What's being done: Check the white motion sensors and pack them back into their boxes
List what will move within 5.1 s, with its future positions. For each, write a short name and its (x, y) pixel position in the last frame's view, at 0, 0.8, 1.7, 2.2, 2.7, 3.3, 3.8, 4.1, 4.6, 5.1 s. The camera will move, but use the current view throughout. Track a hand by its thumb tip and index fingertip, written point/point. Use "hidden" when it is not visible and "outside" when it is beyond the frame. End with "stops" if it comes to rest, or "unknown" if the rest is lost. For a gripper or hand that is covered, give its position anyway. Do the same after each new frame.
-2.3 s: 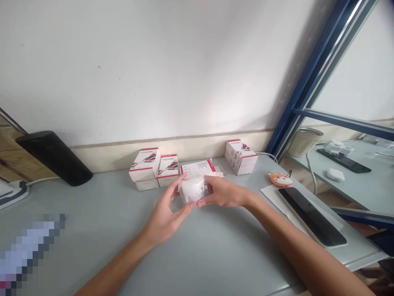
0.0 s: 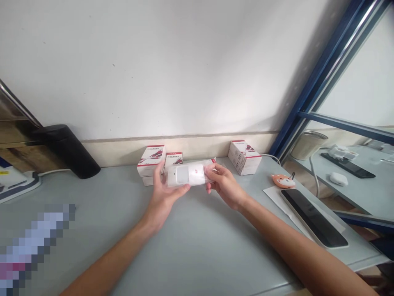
white motion sensor in clear bag: (186, 174) (190, 185) (194, 173) (182, 186) (193, 189) (241, 144) (223, 155) (201, 160) hidden hidden
red and white sensor box: (202, 166) (202, 166) (202, 166) (202, 166) (202, 166) (213, 166) (198, 169) (187, 176) (182, 175) (196, 181)
white mounting bracket: (210, 182) (210, 182) (210, 182) (210, 182) (210, 182) (210, 182) (210, 182) (210, 182) (210, 182) (229, 147)
left hand: (188, 183)/(170, 160) (183, 175)/(180, 182) (191, 182)/(192, 181) (178, 173)/(185, 181) (178, 177)/(194, 178) (211, 176)/(212, 160) (201, 178)/(198, 156) (196, 185)/(184, 163) (197, 184)/(174, 161) (204, 192)/(182, 175)
right hand: (204, 169)/(207, 175) (204, 174)/(209, 180) (210, 168)/(216, 174) (192, 193)/(195, 182) (185, 215)/(188, 164) (237, 140)/(243, 136) (215, 159)/(225, 141) (202, 178)/(196, 158) (216, 169)/(211, 164) (224, 158)/(226, 154)

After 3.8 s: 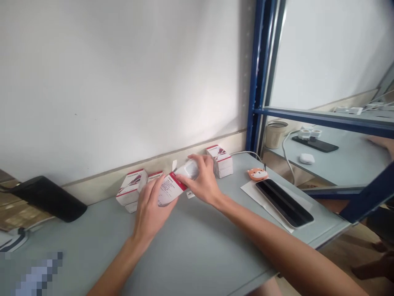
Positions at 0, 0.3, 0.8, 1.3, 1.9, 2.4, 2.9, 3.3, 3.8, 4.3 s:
white motion sensor in clear bag: (188, 170) (164, 181) hidden hidden hidden hidden hidden hidden hidden hidden
red and white sensor box: (169, 188) (158, 199) (153, 199) (167, 200) (165, 207) (159, 201) (161, 205) (162, 206) (163, 207) (165, 209)
white mounting bracket: (190, 194) (190, 194) (190, 194) (190, 161) (174, 182) (161, 199) (164, 206) (165, 207) (166, 209) hidden
small white bracket joint: (201, 189) (201, 189) (201, 189) (201, 189) hidden hidden (169, 195) hidden hidden hidden
left hand: (174, 196)/(166, 177) (171, 203)/(153, 187) (168, 203)/(144, 187) (177, 209)/(154, 198) (176, 208)/(160, 204) (175, 207)/(142, 192) (174, 208)/(148, 199) (176, 208)/(149, 206) (175, 209)/(150, 206) (176, 210)/(163, 200)
right hand: (179, 176)/(189, 156) (167, 197)/(160, 180) (185, 184)/(181, 181) (184, 174)/(185, 169) (164, 204)/(159, 204) (193, 186)/(190, 184) (168, 193)/(171, 195) (168, 195)/(172, 191) (167, 198)/(174, 189) (169, 195)/(170, 179)

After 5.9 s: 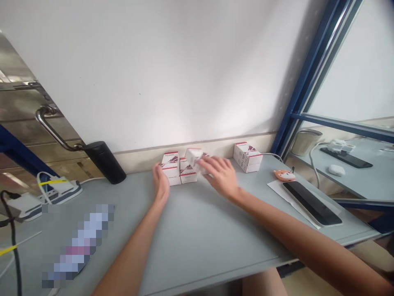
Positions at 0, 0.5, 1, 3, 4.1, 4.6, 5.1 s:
red and white sensor box: (197, 160) (188, 160) stops
red and white sensor box: (247, 153) (247, 153) (240, 148) (212, 184) (205, 178) (209, 177) (208, 183)
white mounting bracket: hidden hidden hidden (217, 186) (217, 177) (229, 173) (229, 173)
left hand: (159, 164)/(162, 163) (160, 165)/(168, 164) (195, 173)/(193, 171) (206, 189)/(206, 189) (205, 183)/(212, 176) (206, 183)/(212, 177) (207, 186)/(215, 177)
right hand: (204, 173)/(197, 164) (200, 168)/(195, 155) (241, 154)/(243, 145) (226, 182)/(217, 179) (226, 179)/(216, 180) (235, 170)/(232, 167) (224, 175)/(219, 178)

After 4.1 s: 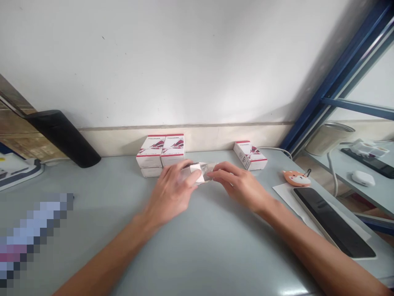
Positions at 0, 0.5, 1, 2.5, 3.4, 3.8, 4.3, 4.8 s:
red and white sensor box: (191, 174) (198, 173) (196, 180) (203, 170) (209, 155) (204, 153) stops
white motion sensor: hidden hidden hidden (230, 161) (247, 141) (213, 173) (209, 173) (199, 169)
clear plastic bag: hidden hidden hidden (230, 160) (247, 141) (217, 171) (218, 165) (200, 136)
white mounting bracket: (208, 174) (223, 168) stops
left hand: (192, 181)/(200, 174) (192, 181)/(200, 176) (193, 186)/(205, 176) (204, 181)/(214, 160) (218, 152)/(220, 132) (199, 171)/(204, 172) (193, 168)/(206, 171) (187, 168)/(195, 166)
right hand: (220, 179)/(207, 179) (233, 166)/(230, 162) (218, 173)/(212, 175) (228, 166)/(225, 157) (268, 134)/(257, 139) (229, 158)/(228, 165) (228, 150)/(231, 152) (210, 127)/(205, 125)

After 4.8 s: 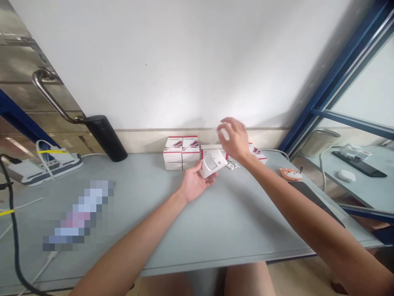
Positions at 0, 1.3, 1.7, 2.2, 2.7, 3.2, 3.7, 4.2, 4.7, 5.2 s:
white motion sensor: (212, 163) (220, 179) (226, 187) (221, 188) (215, 182) (213, 184) (214, 182) (216, 184) (212, 180) (208, 178)
left hand: (203, 162)/(209, 161) (215, 172)/(221, 169) (220, 181)/(226, 174) (215, 181)/(222, 178) (211, 174)/(221, 180) (212, 177)/(219, 184) (210, 176)/(217, 174) (213, 177)/(219, 174) (209, 175)/(217, 173) (204, 169)/(213, 170)
right hand: (223, 130)/(218, 129) (230, 152)/(236, 160) (251, 137)/(252, 141) (252, 136)/(253, 142) (258, 134)/(261, 137) (275, 126)/(277, 132) (264, 132)/(262, 130) (255, 137)/(258, 131) (242, 141)/(233, 144) (222, 158)/(211, 162)

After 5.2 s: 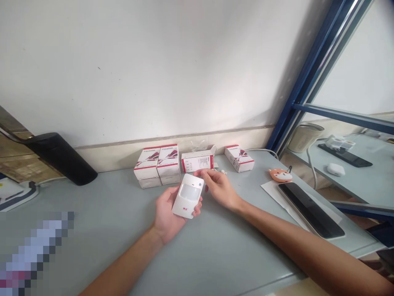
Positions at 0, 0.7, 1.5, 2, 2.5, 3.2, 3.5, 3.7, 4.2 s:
white motion sensor: (188, 197) (187, 193) (188, 194) (191, 197) (191, 194) (191, 194) (189, 194) (187, 193) (191, 179)
clear plastic bag: (199, 145) (202, 142) (215, 159) (212, 163) (203, 163) (198, 158) (195, 165) (199, 166) (192, 168)
left hand: (182, 187)/(194, 185) (183, 185)/(193, 185) (182, 186)/(196, 187) (187, 188)/(199, 188) (187, 186)/(195, 174) (193, 190)/(193, 180) (189, 184)/(187, 181) (185, 182)/(188, 178) (189, 180)/(190, 175)
right hand: (201, 171)/(191, 176) (208, 135)/(207, 137) (230, 145)/(227, 152) (229, 146)/(225, 154) (230, 148)/(230, 143) (201, 175)/(199, 181) (196, 186)/(191, 193) (192, 191)/(187, 194) (195, 180)/(199, 163)

